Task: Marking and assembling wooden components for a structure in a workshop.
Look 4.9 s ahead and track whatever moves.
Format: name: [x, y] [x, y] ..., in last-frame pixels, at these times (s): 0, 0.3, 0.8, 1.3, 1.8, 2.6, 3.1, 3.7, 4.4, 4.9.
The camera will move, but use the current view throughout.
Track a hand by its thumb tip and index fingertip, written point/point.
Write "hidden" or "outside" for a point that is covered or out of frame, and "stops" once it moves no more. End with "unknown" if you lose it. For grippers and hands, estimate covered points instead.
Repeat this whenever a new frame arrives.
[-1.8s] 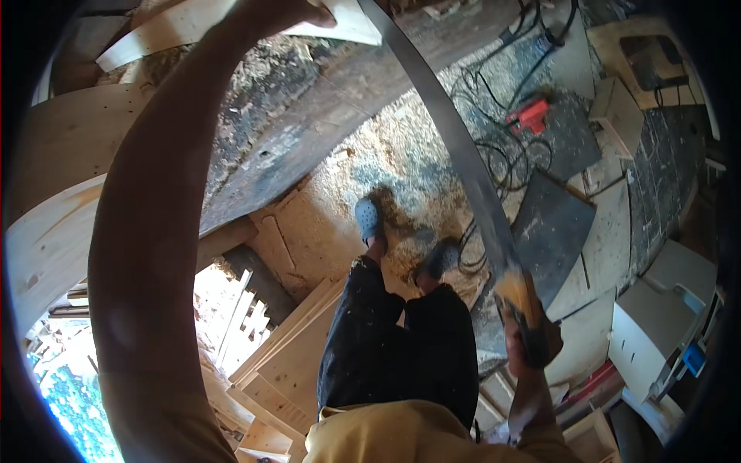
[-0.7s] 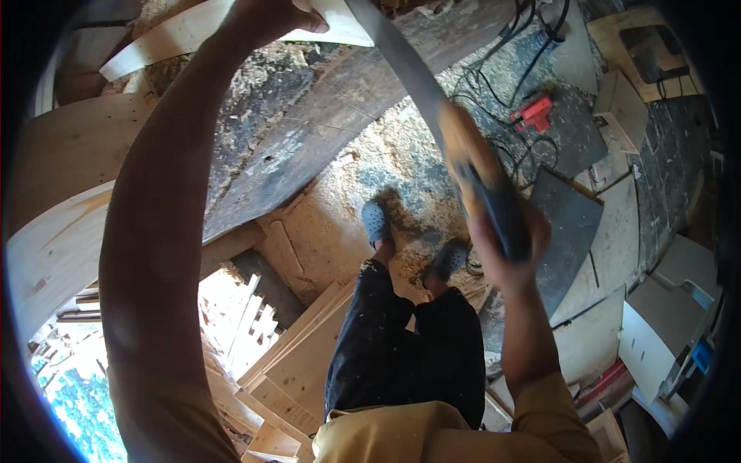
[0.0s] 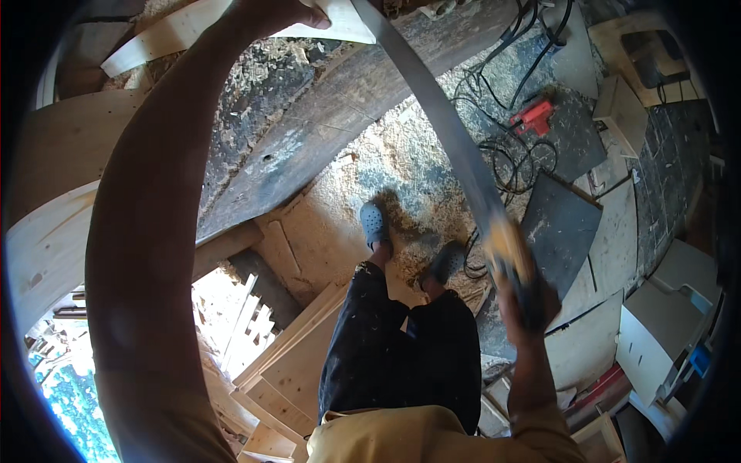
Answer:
hand saw with orange and black handle: [469, 166] [463, 122] [462, 104] [497, 174] [491, 169] [467, 159] [471, 164] [473, 159] [456, 152] [464, 160]
long pale wooden plank: [212, 17] [230, 15] [226, 12] [230, 1] outside [230, 3] [226, 4] [227, 1] [230, 0] outside
left hand: [319, 14]/outside [336, 21]/outside [339, 14]/outside [338, 2]/outside [341, 5]/outside [334, 9]/outside [336, 8]/outside [334, 6]/outside [319, 18]/outside [325, 15]/outside
right hand: [497, 284]/[518, 247] [475, 210]/[490, 199] [475, 196]/[486, 151] [529, 293]/[551, 253] [525, 303]/[540, 269] [510, 285]/[525, 248] [510, 293]/[525, 259] [501, 253]/[516, 216] [484, 238]/[497, 191] [501, 267]/[514, 219]

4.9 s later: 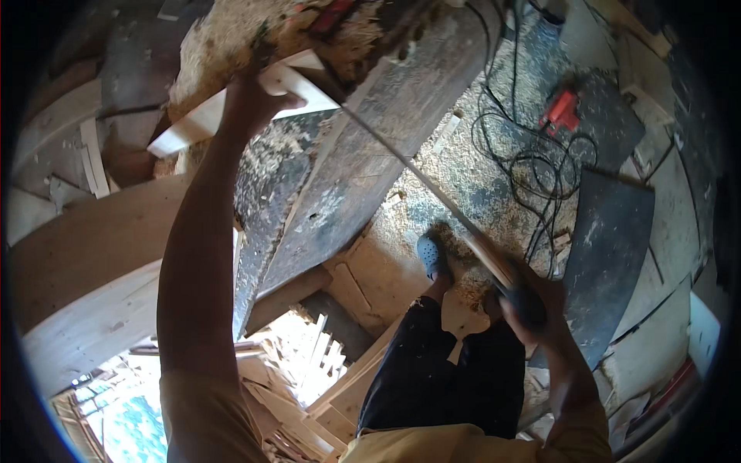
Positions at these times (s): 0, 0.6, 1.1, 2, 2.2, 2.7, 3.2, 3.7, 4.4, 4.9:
hand saw with orange and black handle: [446, 205] [446, 202] [414, 141] [398, 163] [448, 201] [411, 162] [415, 177] [424, 159] outside outside
long pale wooden plank: [220, 111] [224, 108] [226, 107] [219, 112] [221, 102] [222, 105] [216, 108] [225, 104] [232, 128] [207, 130]
left hand: [301, 102]/[275, 54] [305, 90]/[280, 43] [309, 87]/[275, 38] [299, 98]/[276, 57] [301, 92]/[280, 48] [300, 97]/[274, 55] [296, 100]/[271, 60] [306, 103]/[280, 72] [305, 144]/[285, 119] [288, 149]/[276, 124]
right hand: [498, 299]/[507, 250] [495, 282]/[503, 229] [456, 223]/[456, 187] [454, 248]/[449, 191] [505, 295]/[508, 258] [476, 262]/[471, 189] [478, 263]/[467, 210] [491, 260]/[489, 204] [411, 8]/outside [297, 128]/[291, 112]

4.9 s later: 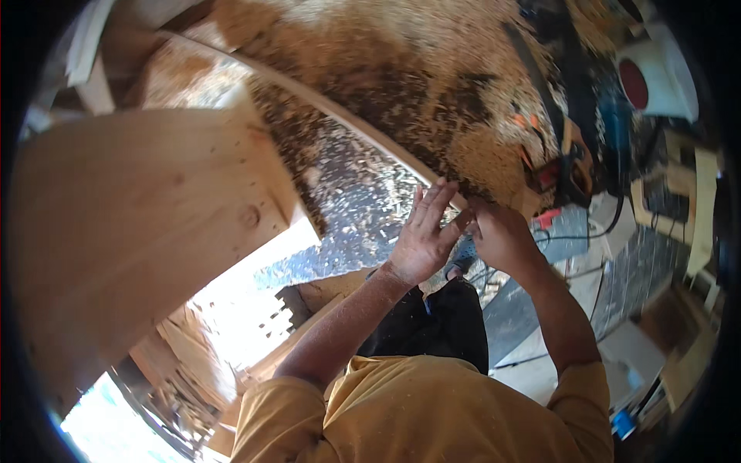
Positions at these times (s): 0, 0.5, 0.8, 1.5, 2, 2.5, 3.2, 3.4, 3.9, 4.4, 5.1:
long pale wooden plank: [330, 110] [398, 155] [517, 115] [214, 105] [225, 324] [214, 273] [223, 270] stops
left hand: [453, 235]/[461, 215] [423, 181]/[422, 168] [557, 267]/[560, 252] [470, 414]/[488, 375] [206, 343]/[208, 313] [198, 282]/[210, 271] [208, 279]/[223, 270] [206, 279]/[224, 270] [211, 279]/[222, 272] [209, 276]/[220, 270] [210, 279]/[224, 277]
right hand: [471, 228]/[470, 207] [558, 303]/[558, 291] [575, 318]/[578, 316] [568, 232]/[567, 223] [367, 265]/[367, 247] [322, 237]/[330, 229] [323, 231]/[325, 218] [322, 231]/[323, 217] [324, 230]/[324, 220] [326, 227]/[325, 217] [329, 226]/[330, 212]

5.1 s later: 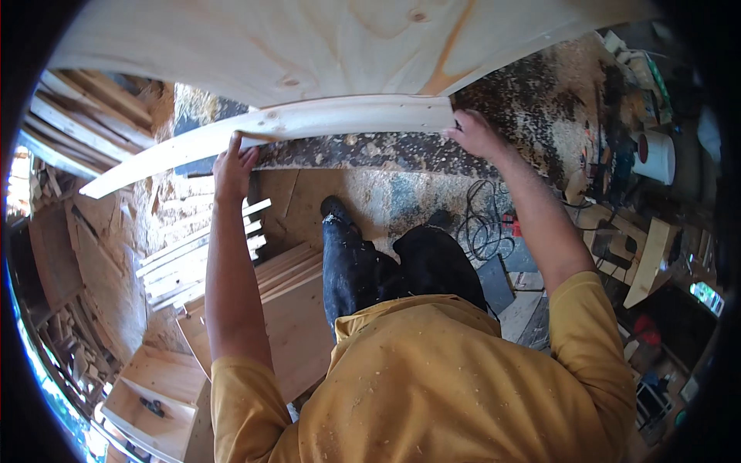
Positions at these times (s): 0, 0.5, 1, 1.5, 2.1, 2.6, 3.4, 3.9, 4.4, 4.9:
long pale wooden plank: [266, 125] [306, 123] [416, 128] [420, 137] [409, 169] [400, 149] [333, 115] [338, 115] [294, 124] [300, 119]
left hand: [235, 133]/[245, 143] [404, 107]/[390, 122] [371, 134]/[373, 128] [354, 136]/[352, 129] [343, 137]/[341, 131] [352, 143]/[349, 138] [407, 103]/[391, 115] [411, 103]/[391, 109] [237, 150]/[221, 159] [233, 142]/[236, 148]
right hand: [448, 132]/[453, 121] [431, 132]/[430, 124] [442, 138]/[437, 121] [440, 133]/[435, 113] [459, 147]/[457, 130] [454, 149]/[456, 139] [439, 124]/[437, 105] [443, 128]/[439, 114] [435, 125]/[434, 112] [438, 127]/[445, 114]

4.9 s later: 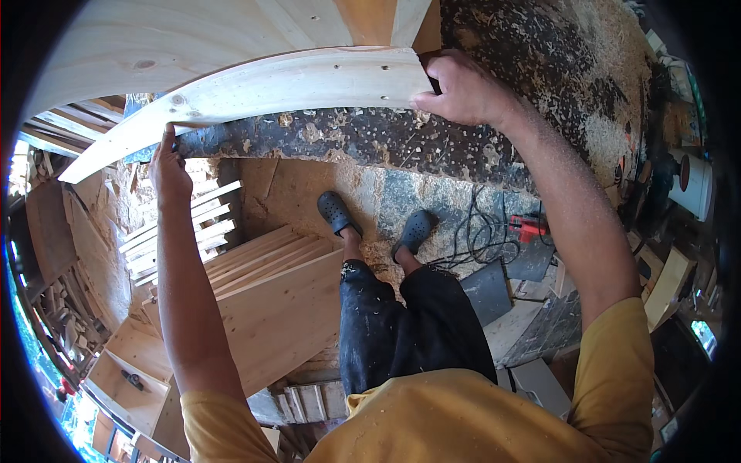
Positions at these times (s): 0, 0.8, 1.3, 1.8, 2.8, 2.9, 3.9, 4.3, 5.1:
long pale wooden plank: [226, 96] [221, 94] [222, 90] [218, 95] [240, 86] [242, 82] [243, 81] [260, 71] [306, 78]
left hand: [169, 127]/[179, 132] [187, 122]/[182, 124] [190, 122]/[183, 122] [314, 81]/[199, 79] [313, 66]/[192, 84] [312, 66]/[191, 85] [299, 69]/[186, 91] [294, 72]/[183, 94] unknown
right hand: [416, 102]/[429, 84] [433, 102]/[434, 78] [438, 100]/[437, 78] [435, 102]/[430, 76] [433, 111]/[440, 102] [433, 111]/[443, 106] [403, 74]/[404, 65] [395, 73]/[401, 64] unknown

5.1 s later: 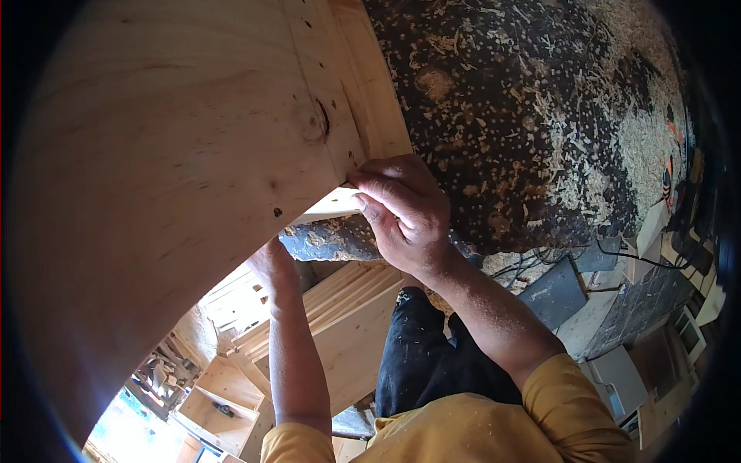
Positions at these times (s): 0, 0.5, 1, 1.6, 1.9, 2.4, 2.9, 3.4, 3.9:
long pale wooden plank: [279, 215] [306, 210] [246, 223] [253, 218] [249, 223] [246, 221] [243, 224] [237, 226] [237, 225]

